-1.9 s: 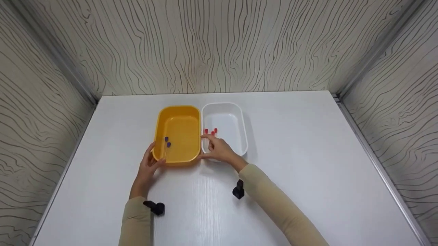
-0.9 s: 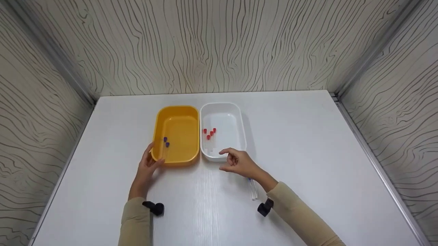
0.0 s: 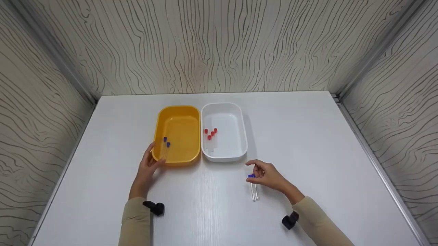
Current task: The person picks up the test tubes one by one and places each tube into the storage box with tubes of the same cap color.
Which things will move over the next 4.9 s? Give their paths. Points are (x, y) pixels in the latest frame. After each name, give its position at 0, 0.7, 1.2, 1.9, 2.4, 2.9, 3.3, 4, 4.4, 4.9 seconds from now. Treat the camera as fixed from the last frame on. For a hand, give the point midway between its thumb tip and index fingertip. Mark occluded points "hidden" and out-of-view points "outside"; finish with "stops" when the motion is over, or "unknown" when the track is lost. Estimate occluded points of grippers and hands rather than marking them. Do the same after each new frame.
clear test tube with blue cap: (255, 187) (255, 187) (255, 187) (256, 186) (257, 183) (252, 177) (246, 173) (228, 163) (220, 157) (209, 153)
right hand: (252, 179) (260, 189) (259, 191) (259, 191) (260, 188) (256, 182) (249, 179) (232, 169) (223, 162) (213, 158)

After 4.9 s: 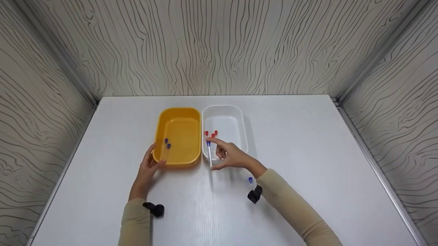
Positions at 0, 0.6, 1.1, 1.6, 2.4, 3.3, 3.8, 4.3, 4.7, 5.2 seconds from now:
clear test tube with blue cap: (209, 155) (198, 150) (197, 146) (196, 144) (171, 145) stops
right hand: (213, 160) (202, 156) (200, 152) (200, 149) (201, 152) (210, 155) (222, 159) (232, 173) (240, 182) (251, 189)

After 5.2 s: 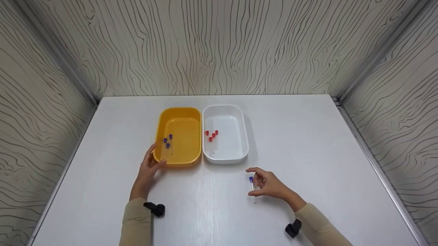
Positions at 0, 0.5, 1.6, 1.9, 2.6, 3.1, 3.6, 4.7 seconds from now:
clear test tube with blue cap: (253, 190) (253, 190) (254, 189) (253, 189) (241, 177) (227, 166) (214, 158) (199, 144)
right hand: (252, 189) (257, 193) (257, 196) (257, 196) (245, 183) (231, 172) (218, 164) (203, 149)

